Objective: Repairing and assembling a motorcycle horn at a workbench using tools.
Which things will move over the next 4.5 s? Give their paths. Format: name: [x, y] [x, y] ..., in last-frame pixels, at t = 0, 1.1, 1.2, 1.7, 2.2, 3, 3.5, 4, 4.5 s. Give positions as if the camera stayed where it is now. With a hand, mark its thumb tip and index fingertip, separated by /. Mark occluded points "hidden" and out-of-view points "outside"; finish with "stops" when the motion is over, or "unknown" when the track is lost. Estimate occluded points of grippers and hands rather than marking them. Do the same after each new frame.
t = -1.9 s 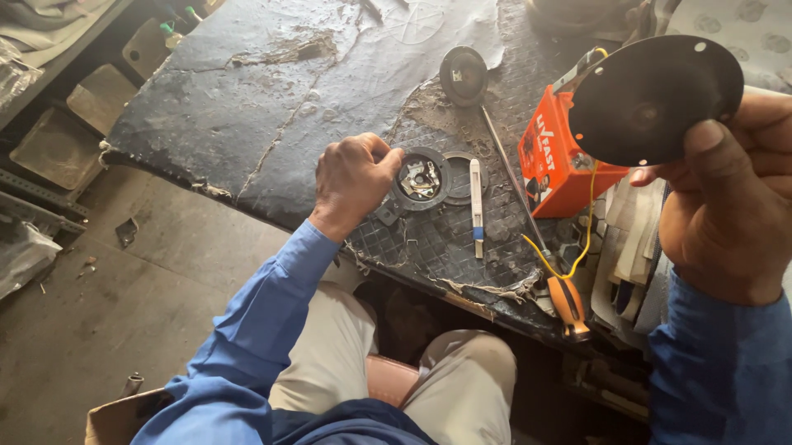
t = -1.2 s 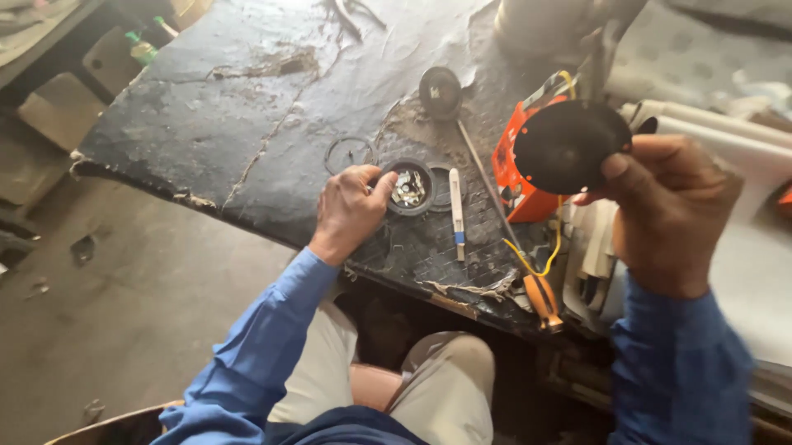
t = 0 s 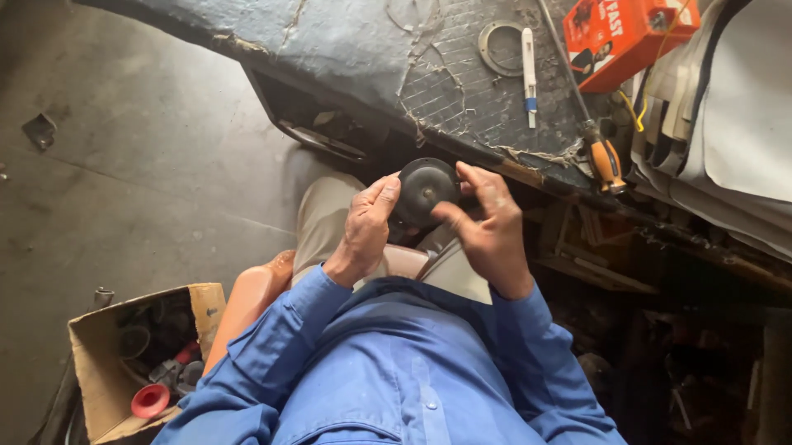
black horn diaphragm disc: [428, 194] [449, 195] [493, 192] [471, 231] [467, 238] [493, 239] [489, 244] [485, 248] [477, 248]
round black horn housing with contacts: [421, 192] [418, 201] [413, 203] [411, 204] [414, 211] [424, 217] [420, 223] [419, 230] [418, 231]
left hand: [393, 178]/[418, 172] [402, 209]/[412, 189] [400, 210]/[409, 190] [400, 217]/[404, 188] [401, 221]/[404, 194] [411, 224]/[422, 195] [416, 230]/[423, 211] [412, 242]/[421, 214] [413, 245]/[419, 199]
right hand: [442, 202]/[459, 167] [428, 238]/[463, 168] [466, 229]/[497, 163] [488, 240]/[466, 209] [472, 259]/[463, 214] [540, 243]/[472, 212] [540, 246]/[469, 218] [530, 253]/[472, 216] [493, 276]/[471, 212]

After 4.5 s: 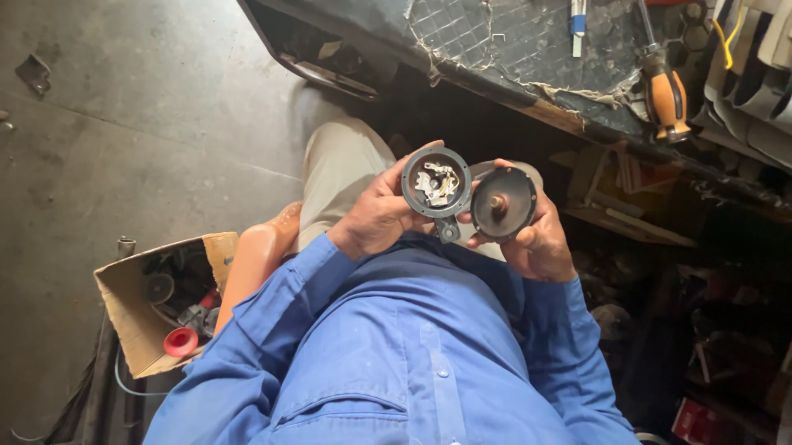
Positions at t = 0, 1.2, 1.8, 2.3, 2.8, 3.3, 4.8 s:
black horn diaphragm disc: [504, 203] [504, 198] [519, 203] [514, 206] [510, 209] [463, 201] [459, 208]
round black horn housing with contacts: [436, 183] [439, 186] [440, 185] [443, 188] [444, 193] [440, 195] [448, 204]
left hand: [429, 199]/[437, 145] [430, 210]/[444, 150] [430, 212]/[444, 150] [431, 211]/[443, 149] [434, 216]/[449, 160] [434, 223]/[454, 165] [444, 226]/[459, 172]
right hand: [523, 236]/[497, 161] [538, 217]/[491, 163] [552, 226]/[508, 163] [553, 230]/[498, 167] [536, 236]/[493, 171] [440, 233]/[479, 168] [435, 243]/[491, 177]

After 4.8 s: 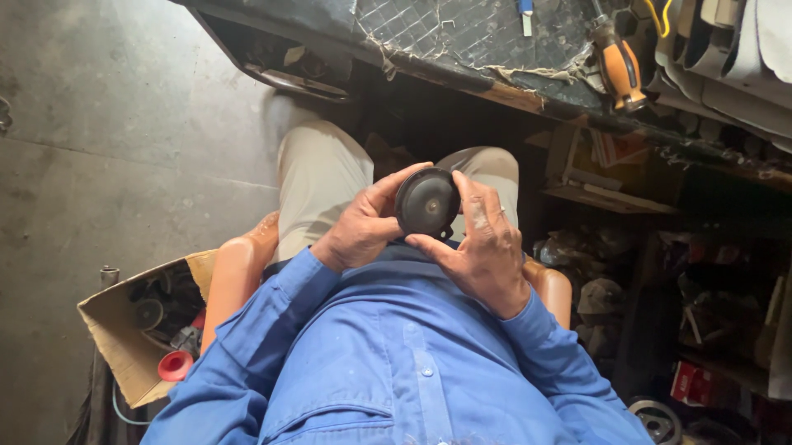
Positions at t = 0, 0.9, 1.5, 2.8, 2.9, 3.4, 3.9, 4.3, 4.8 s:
black horn diaphragm disc: [429, 204] [424, 207] [419, 206] [414, 185] [413, 185] [416, 187] [417, 190] [420, 194] [427, 199]
left hand: [417, 224]/[428, 167] [401, 214]/[426, 169] [409, 214]/[423, 171] [401, 180]/[412, 154] [400, 179]/[411, 153] [404, 184]/[419, 157] [410, 191]/[417, 157] [417, 196]/[424, 159] [420, 200]/[432, 168]
right hand: [408, 242]/[457, 170] [409, 243]/[451, 171] [402, 241]/[448, 172] [404, 230]/[440, 152] [404, 229]/[439, 152] [409, 229]/[440, 158] [422, 218]/[437, 162] [414, 233]/[450, 157] [417, 240]/[449, 163]

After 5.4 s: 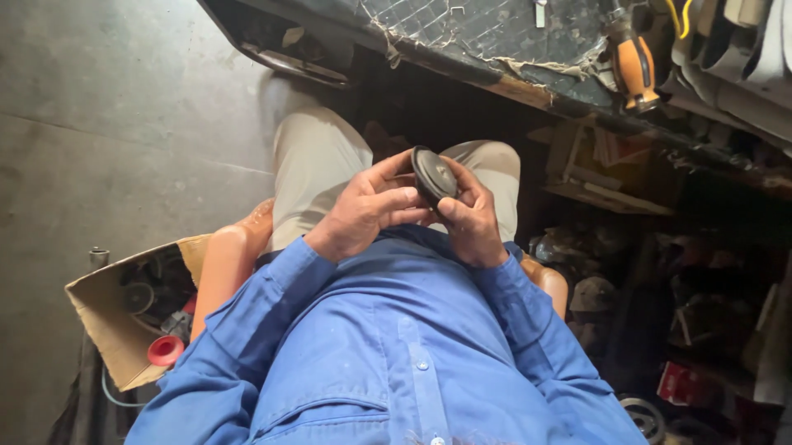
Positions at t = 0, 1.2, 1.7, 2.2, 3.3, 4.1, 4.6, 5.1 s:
black horn diaphragm disc: [437, 176] [442, 171] [429, 162] [429, 154] [428, 156] [428, 155] [450, 147] [465, 150]
round black horn housing with contacts: [426, 182] [431, 180] [428, 168] [427, 159] [427, 161] [429, 160] [450, 152] [469, 155]
left hand: [408, 189]/[427, 154] [405, 182]/[415, 173] [409, 163]/[428, 169] [422, 163]/[428, 153] [403, 162]/[411, 127] [449, 195]/[427, 108] [464, 188]/[445, 90] [477, 202]/[483, 90]
right hand: [442, 206]/[436, 158] [479, 186]/[432, 176] [412, 194]/[462, 136] [400, 191]/[468, 136] [406, 187]/[469, 134] [407, 188]/[472, 132] [428, 176]/[491, 131] [436, 190]/[518, 138]

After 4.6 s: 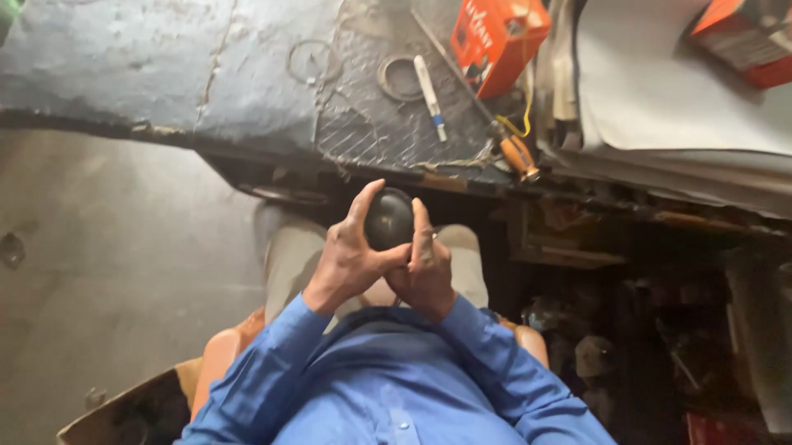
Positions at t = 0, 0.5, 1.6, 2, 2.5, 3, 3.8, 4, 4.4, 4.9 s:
black horn diaphragm disc: [390, 220] [397, 219] [468, 83] [487, 56] [496, 52] [501, 55] [498, 56] [499, 54] stops
round black horn housing with contacts: [391, 224] [401, 222] [472, 90] [488, 75] [495, 73] [501, 74] stops
yellow wire: [527, 109] [527, 109] [536, 90] [532, 84] [519, 86] [515, 32] [513, 27] stops
left hand: [406, 248]/[375, 181] [414, 255]/[399, 175] [471, 76]/[478, 63] [503, 56]/[494, 47] [513, 49]/[501, 45] [519, 49]/[508, 47] [517, 54]/[499, 48] [517, 55]/[501, 47] [519, 56]/[503, 47] [523, 55]/[508, 46]
right hand: [381, 247]/[417, 202] [385, 254]/[434, 202] [605, 57]/[605, 49] [614, 35]/[608, 40] [593, 48]/[585, 53] [561, 53]/[553, 56] [549, 57]/[551, 55] stops

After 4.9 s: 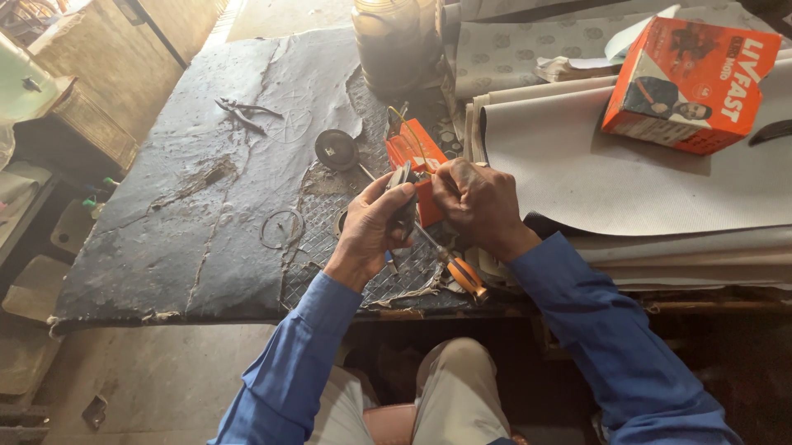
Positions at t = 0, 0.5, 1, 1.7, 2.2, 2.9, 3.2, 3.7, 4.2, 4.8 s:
black horn diaphragm disc: [400, 184] [399, 184] [399, 183] [399, 182] [398, 182] [397, 182] [397, 182] [397, 182] [396, 182] [373, 203]
round black horn housing with contacts: [405, 205] [404, 205] [404, 204] [404, 204] [404, 205] [404, 205] [404, 205] [403, 205] [402, 204] [379, 208]
yellow wire: [421, 148] [420, 148] [419, 147] [418, 146] [417, 146] [417, 146] [416, 146] [416, 146] [416, 145] [430, 191]
left hand: [406, 187]/[410, 172] [405, 187]/[409, 171] [404, 188]/[409, 171] [404, 187]/[409, 172] [404, 187]/[409, 172] [403, 186]/[409, 170] [404, 186]/[408, 171] [403, 186]/[407, 170] [402, 187]/[407, 171] [368, 198]/[386, 189]

